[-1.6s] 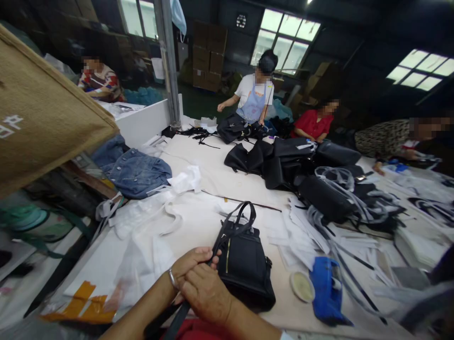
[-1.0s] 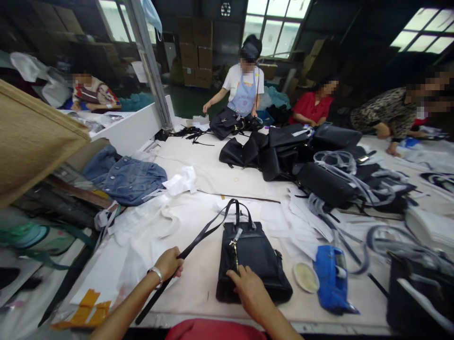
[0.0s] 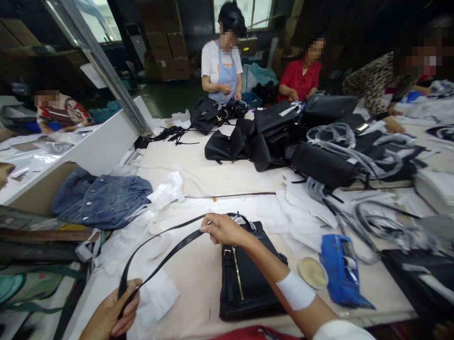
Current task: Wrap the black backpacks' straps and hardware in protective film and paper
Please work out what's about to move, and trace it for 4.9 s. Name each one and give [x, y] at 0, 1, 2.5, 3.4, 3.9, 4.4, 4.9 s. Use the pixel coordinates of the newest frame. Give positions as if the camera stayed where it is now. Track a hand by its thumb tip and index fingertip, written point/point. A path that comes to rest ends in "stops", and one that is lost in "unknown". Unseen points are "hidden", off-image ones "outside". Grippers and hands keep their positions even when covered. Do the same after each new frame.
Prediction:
black backpack with gold zipper and straps: [252, 274] [249, 262] [247, 271] stops
translucent protective strap sleeve: hidden hidden [159, 304] [159, 300] [151, 298] [153, 293] [152, 287]
left hand: [137, 286]/[143, 289] [202, 250]/[203, 255] [153, 305]/[154, 288] [153, 303]/[157, 287] [151, 297]/[158, 281] [157, 280]/[157, 283] [155, 279]/[153, 282]
right hand: [205, 230]/[204, 233] [231, 299]/[225, 278] [171, 294]/[175, 293] [164, 295]/[174, 287] [163, 286]/[164, 289] [161, 281]/[165, 283] [158, 273]/[165, 282]

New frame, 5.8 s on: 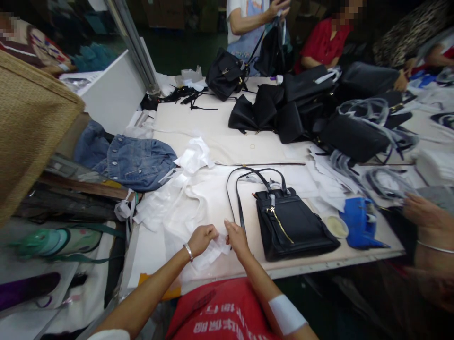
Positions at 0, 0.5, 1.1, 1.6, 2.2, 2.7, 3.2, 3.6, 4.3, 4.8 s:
left hand: [217, 233]/[214, 239] [223, 233]/[220, 236] [218, 236]/[216, 243] [223, 242]/[220, 246] [225, 240]/[220, 251] [220, 238]/[214, 247] [227, 232]/[220, 241] [221, 229]/[220, 236] [216, 245]/[216, 241] [219, 243]/[218, 241]
right hand: [225, 223]/[226, 233] [228, 231]/[230, 239] [226, 232]/[227, 238] [226, 231]/[229, 240] [226, 237]/[229, 244] [369, 239]/[363, 237] [349, 243]/[345, 228] [280, 224]/[281, 236] [219, 235]/[224, 243] [226, 237]/[229, 245]

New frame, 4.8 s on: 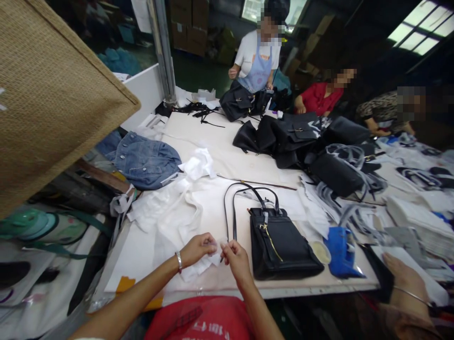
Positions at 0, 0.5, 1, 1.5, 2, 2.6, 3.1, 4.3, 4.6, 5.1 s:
translucent protective strap sleeve: [218, 250] [218, 253] [211, 252] [206, 254] [213, 256] [206, 252] [214, 247] [220, 245] [217, 241] [220, 240]
left hand: [216, 249]/[215, 247] [219, 249]/[216, 249] [211, 243]/[212, 248] [201, 245]/[200, 247] [210, 253]/[210, 253] [200, 243]/[198, 244] [207, 240]/[207, 241] [217, 244]/[216, 244] [214, 239]/[212, 239] [218, 239]/[217, 240]
right hand: [225, 244]/[225, 252] [222, 246]/[226, 254] [217, 247]/[218, 256] [219, 260]/[220, 252] [222, 257]/[218, 256] [218, 255]/[218, 252] [225, 250]/[224, 254] [225, 239]/[225, 249] [222, 241]/[220, 242] [225, 237]/[224, 244]

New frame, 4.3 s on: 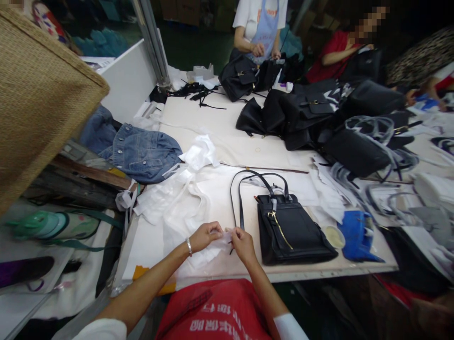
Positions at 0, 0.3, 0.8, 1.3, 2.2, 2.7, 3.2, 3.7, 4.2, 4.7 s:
translucent protective strap sleeve: [226, 237] [223, 233] [226, 233] [226, 232] [223, 234] [222, 238] [225, 239] [229, 238] [232, 239] [235, 239]
left hand: [223, 236]/[222, 236] [220, 231]/[218, 232] [224, 233]/[223, 233] [223, 229]/[224, 231] [221, 230]/[221, 233] [220, 235]/[221, 237] [223, 234]/[225, 238] [226, 233]/[228, 237] [229, 236]/[230, 239] [233, 236]/[233, 239]
right hand: [231, 231]/[232, 241] [228, 233]/[226, 234] [231, 230]/[230, 236] [233, 230]/[232, 229] [247, 245]/[246, 242] [244, 245]/[246, 238] [248, 229]/[250, 229] [244, 230]/[247, 231] [243, 231]/[247, 234] [249, 225]/[245, 226]

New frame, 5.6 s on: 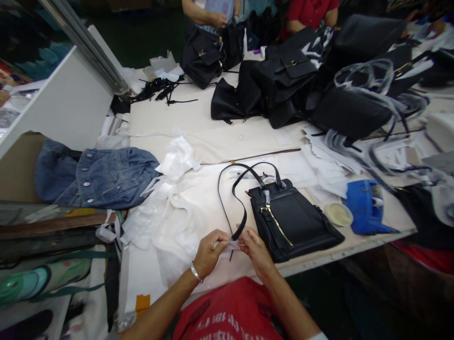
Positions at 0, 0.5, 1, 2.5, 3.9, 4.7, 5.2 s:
black backpack with gold zipper and straps: [291, 220] [290, 219] [290, 222] [286, 229] [289, 224] stops
translucent protective strap sleeve: [231, 246] [232, 243] [230, 254] [218, 252] [212, 247] [219, 236] [229, 245]
left hand: [228, 241]/[230, 245] [230, 238]/[231, 240] [217, 242]/[219, 239] [210, 241]/[211, 244] [213, 237]/[211, 241] [216, 229]/[216, 234] [226, 234]/[227, 238]
right hand: [243, 233]/[240, 231] [238, 238]/[238, 237] [243, 244]/[243, 241] [233, 221]/[233, 226] [227, 218]/[228, 220] [227, 225]/[226, 224] [236, 240]/[242, 247]

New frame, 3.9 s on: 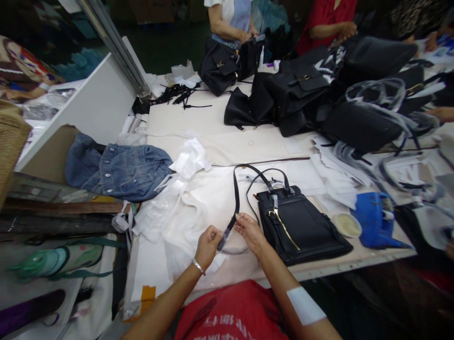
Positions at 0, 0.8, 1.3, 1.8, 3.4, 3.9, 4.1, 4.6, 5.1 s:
black backpack with gold zipper and straps: [299, 226] [299, 223] [299, 223] [298, 227] hidden [361, 289] [369, 280] [388, 288] [363, 271]
translucent protective strap sleeve: [223, 243] [229, 232] [238, 243] [243, 255] hidden outside outside outside outside
left hand: [223, 233]/[221, 237] [227, 226]/[226, 231] [236, 232]/[237, 236] [240, 250]/[241, 250] [191, 200]/[191, 196] outside outside outside [303, 336]/[296, 338]
right hand: [238, 216]/[238, 219] [238, 223]/[236, 222] [246, 239]/[251, 246] [247, 252]/[251, 257] unknown

